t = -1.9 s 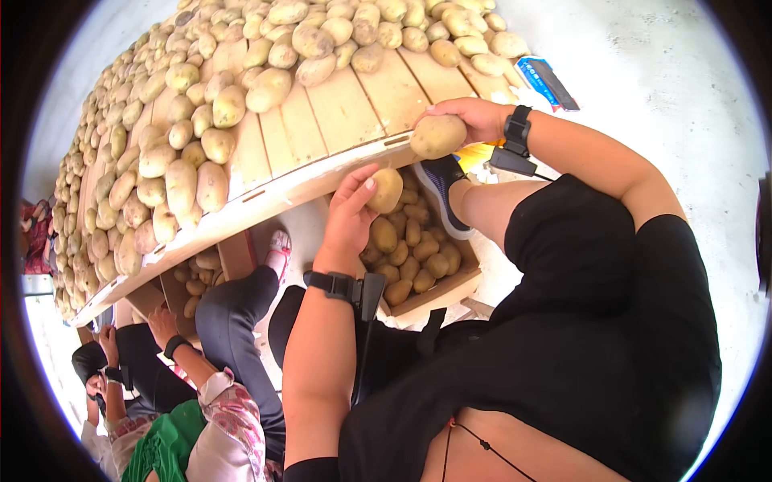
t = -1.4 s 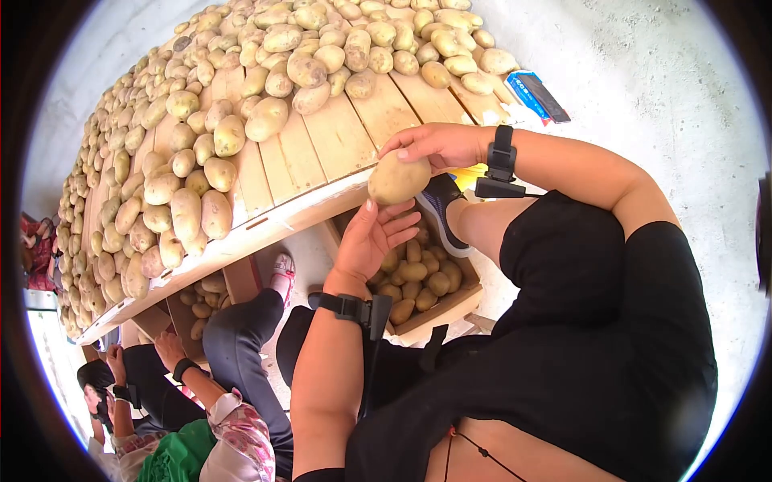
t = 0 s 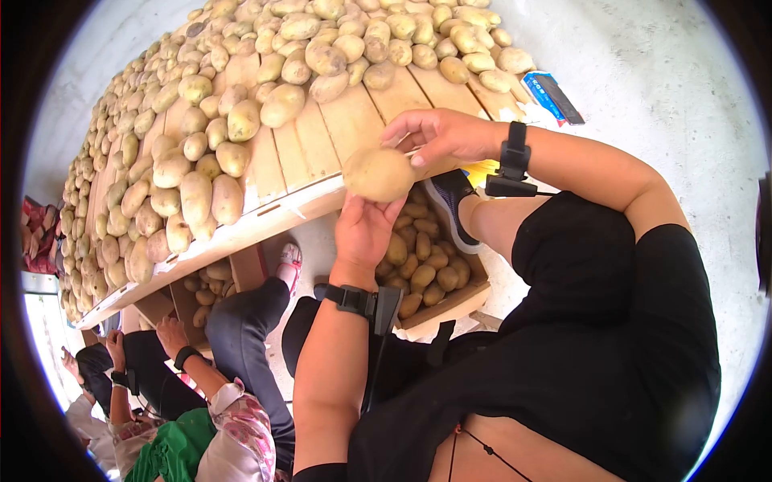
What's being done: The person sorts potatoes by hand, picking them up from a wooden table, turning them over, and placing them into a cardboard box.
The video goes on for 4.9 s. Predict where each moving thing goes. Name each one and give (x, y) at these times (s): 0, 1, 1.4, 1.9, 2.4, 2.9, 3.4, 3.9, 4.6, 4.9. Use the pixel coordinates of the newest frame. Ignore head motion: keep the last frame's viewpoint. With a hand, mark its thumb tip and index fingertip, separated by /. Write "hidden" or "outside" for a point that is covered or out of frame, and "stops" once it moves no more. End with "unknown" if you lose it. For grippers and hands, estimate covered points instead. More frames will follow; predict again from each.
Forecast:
large round tan potato: (379, 174) (413, 253) (402, 206) (395, 190) (377, 192) (379, 194) (385, 193) (381, 202) (385, 208) (390, 210)
small golden-brown potato: (454, 70) (450, 69) (450, 69) (434, 114) stops
left hand: (356, 185)/(370, 162) (364, 204)/(425, 197) (351, 197)/(402, 184) (380, 200)/(389, 169) (359, 202)/(371, 170) (351, 194)/(379, 170) (337, 187)/(381, 163) (359, 199)/(376, 162) (366, 205)/(392, 169) (372, 213)/(396, 172)
right hand: (413, 167)/(383, 144) (458, 84)/(440, 61) (455, 87)/(440, 75) (448, 131)/(425, 114) stops

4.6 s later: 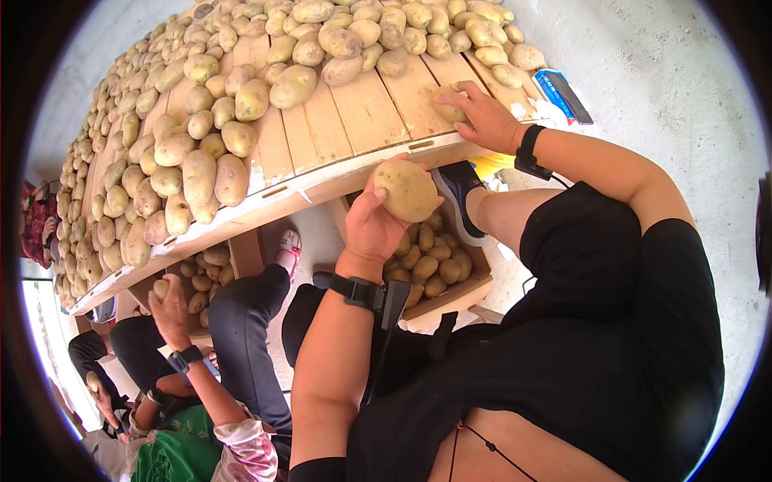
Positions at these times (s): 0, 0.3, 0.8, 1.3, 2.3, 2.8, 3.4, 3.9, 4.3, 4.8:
large round tan potato: (405, 190) (410, 193) (414, 195) (405, 203) (389, 189) (419, 245) (400, 265) (400, 265) hidden hidden
small golden-brown potato: (449, 104) (450, 103) (451, 103) (448, 103) (442, 103) (444, 153) (413, 219) hidden hidden hidden
left hand: (381, 189)/(407, 154) (387, 197)/(411, 158) (391, 198)/(415, 161) (378, 189)/(415, 168) (339, 168)/(387, 153) (431, 217)/(436, 231) (404, 182)/(425, 196) (404, 224)/(394, 223) (420, 245)/(411, 239) (387, 254)/(381, 246)

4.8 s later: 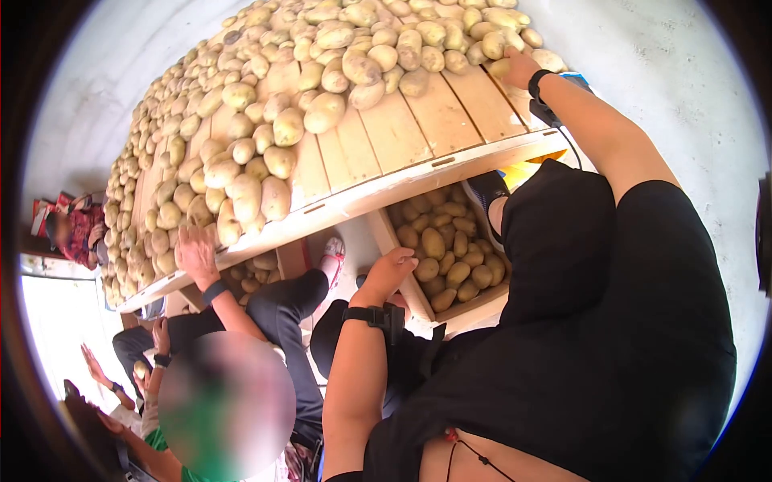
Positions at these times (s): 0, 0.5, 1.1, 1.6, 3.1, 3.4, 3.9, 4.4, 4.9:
pale blemished potato: (501, 69) (507, 82) (503, 94) (505, 99) (522, 103) (537, 111) (587, 268) (526, 298) (484, 302)
pale oblong potato: hidden hidden hidden hidden hidden hidden hidden (646, 230) (552, 146)
left hand: (416, 261)/(412, 254) (424, 272)/(434, 261) (364, 397)/(386, 356) (363, 437)/(378, 390) (359, 403)/(379, 362) (367, 393)/(388, 350) (436, 346)/(474, 257) (470, 295)/(488, 233) (428, 286)/(457, 255)
right hand: (504, 76)/(505, 55) (512, 89)/(505, 69) (505, 100)/(498, 76) (508, 103)/(503, 81) (521, 112)/(523, 89) (520, 85)/(509, 73) (566, 247)/(495, 190) (577, 168)/(509, 164) (476, 80)/(462, 141)

